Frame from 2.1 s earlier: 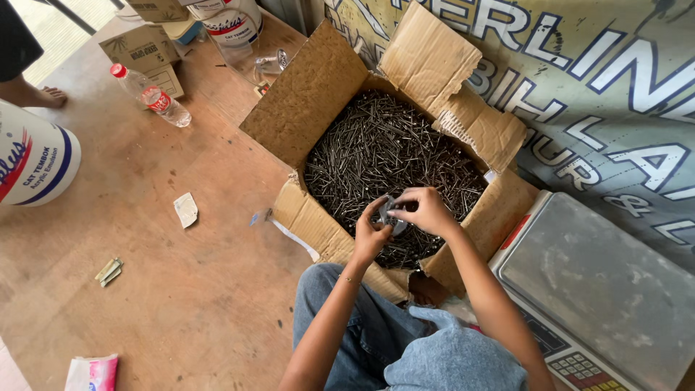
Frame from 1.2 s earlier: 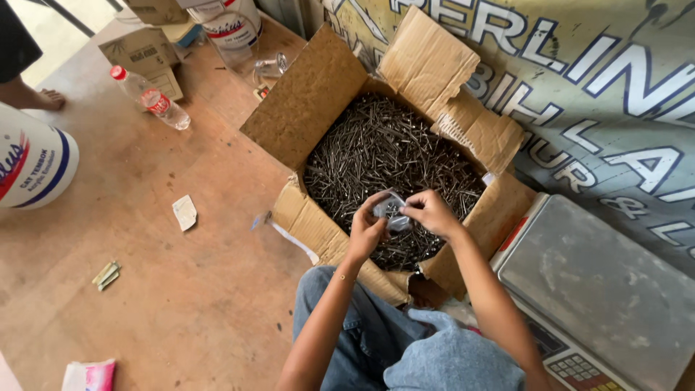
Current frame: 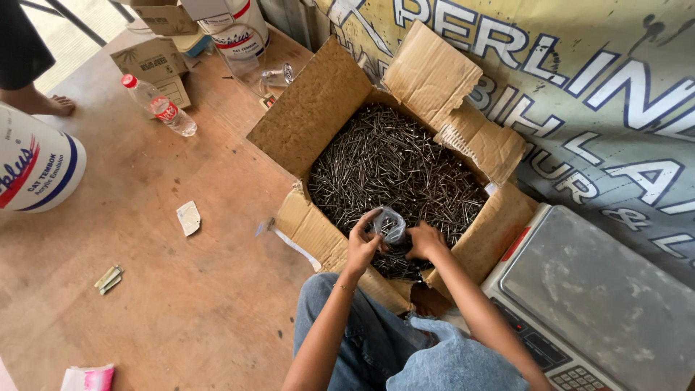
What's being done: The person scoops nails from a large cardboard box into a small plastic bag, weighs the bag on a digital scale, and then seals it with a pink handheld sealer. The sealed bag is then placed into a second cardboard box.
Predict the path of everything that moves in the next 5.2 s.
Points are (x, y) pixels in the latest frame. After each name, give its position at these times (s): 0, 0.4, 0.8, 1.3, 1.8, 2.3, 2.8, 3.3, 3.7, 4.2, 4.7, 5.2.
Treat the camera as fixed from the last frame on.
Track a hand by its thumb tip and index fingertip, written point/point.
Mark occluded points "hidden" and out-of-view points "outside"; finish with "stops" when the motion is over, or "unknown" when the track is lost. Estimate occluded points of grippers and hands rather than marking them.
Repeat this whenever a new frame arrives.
handful of nails: hidden hidden hidden (431, 222) (423, 219) (398, 225) (391, 221) hidden hidden hidden hidden hidden
right hand: (405, 258)/(402, 234) (406, 260)/(405, 239) (411, 259)/(408, 243) (425, 235)/(429, 223) (431, 225)/(429, 210) (402, 229)/(400, 214) (397, 226)/(392, 216) (407, 236)/(408, 209) (410, 257)/(402, 228) (403, 258)/(409, 229) (404, 260)/(413, 223) (402, 265)/(410, 236)

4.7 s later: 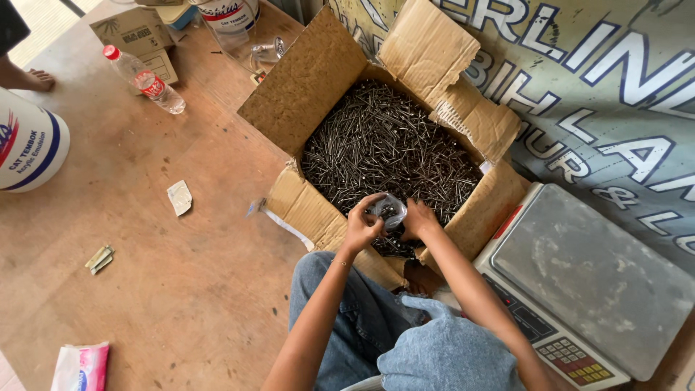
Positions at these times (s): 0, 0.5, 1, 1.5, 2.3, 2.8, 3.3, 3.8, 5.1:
handful of nails: hidden hidden hidden (411, 213) (396, 202) (397, 199) hidden hidden hidden
left hand: (381, 219)/(386, 196) (380, 219)/(385, 196) (380, 221)/(386, 196) (381, 221)/(387, 198) (383, 222)/(388, 199) (384, 222)/(390, 198) (374, 205)/(375, 182) (382, 210)/(385, 200) (378, 213)/(383, 199)
right hand: (401, 240)/(410, 204) (398, 245)/(407, 217) (409, 232)/(407, 215) (414, 225)/(409, 216) (396, 207)/(394, 200) (397, 201)/(396, 192) (408, 208)/(412, 210) (402, 202)/(401, 204) (426, 226)/(428, 186)

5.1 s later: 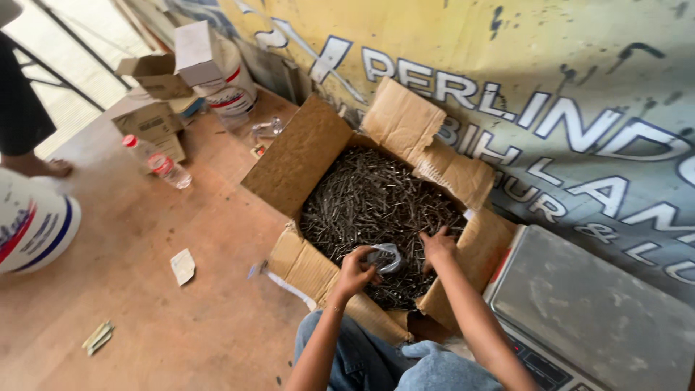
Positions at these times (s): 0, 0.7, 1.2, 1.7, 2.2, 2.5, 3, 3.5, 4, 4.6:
handful of nails: hidden hidden hidden (418, 242) (415, 239) (413, 236) (415, 236) (393, 242) (385, 246) hidden
right hand: (424, 275)/(421, 235) (421, 238)/(438, 235) (435, 255)/(438, 248) (420, 249)/(422, 243) (417, 249)/(413, 241) (417, 245)/(412, 237) (420, 244)/(416, 236) (404, 252)/(401, 243) (396, 255)/(391, 250) (387, 272)/(387, 261)

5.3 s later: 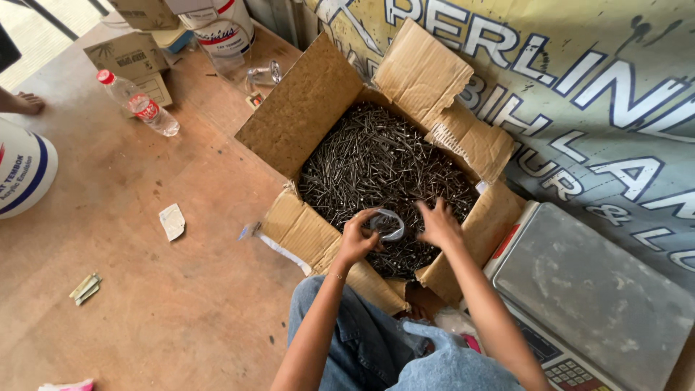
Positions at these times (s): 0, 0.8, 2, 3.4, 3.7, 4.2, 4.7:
right hand: (419, 238)/(418, 204) (423, 242)/(417, 213) (405, 220)/(400, 210) (385, 219)/(380, 215) (385, 222)/(382, 217) (384, 222)/(381, 216) (403, 212)/(402, 205)

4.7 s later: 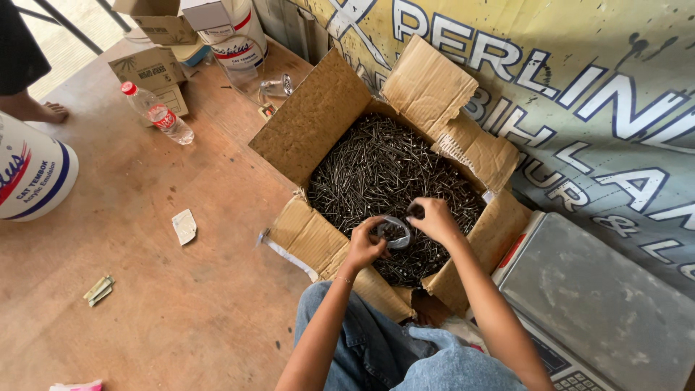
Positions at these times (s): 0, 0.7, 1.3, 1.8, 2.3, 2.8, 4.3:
handful of nails: hidden hidden hidden hidden (427, 221) (397, 223) hidden
right hand: (410, 220)/(409, 213) (422, 250)/(412, 215) (424, 247)/(409, 229) (418, 243)/(412, 229) (430, 225)/(428, 218) (402, 230)/(398, 225) (421, 235)/(409, 223)

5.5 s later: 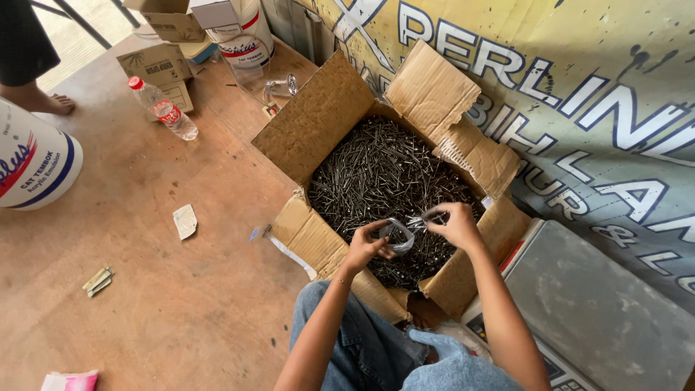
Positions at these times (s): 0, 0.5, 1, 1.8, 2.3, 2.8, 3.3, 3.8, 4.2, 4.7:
handful of nails: (420, 222) (402, 227) (400, 228) hidden hidden hidden hidden hidden hidden hidden
handful of nails: hidden hidden hidden hidden hidden hidden hidden (415, 232) (423, 215) (393, 227)
right hand: (427, 225)/(424, 217) (408, 234)/(402, 228) (406, 233)/(401, 226) (413, 232)/(416, 237) (404, 263)/(411, 229) (405, 259)/(404, 237) (416, 243)/(416, 233) (414, 240)/(413, 235) (427, 225)/(428, 216) (399, 235)/(394, 231)

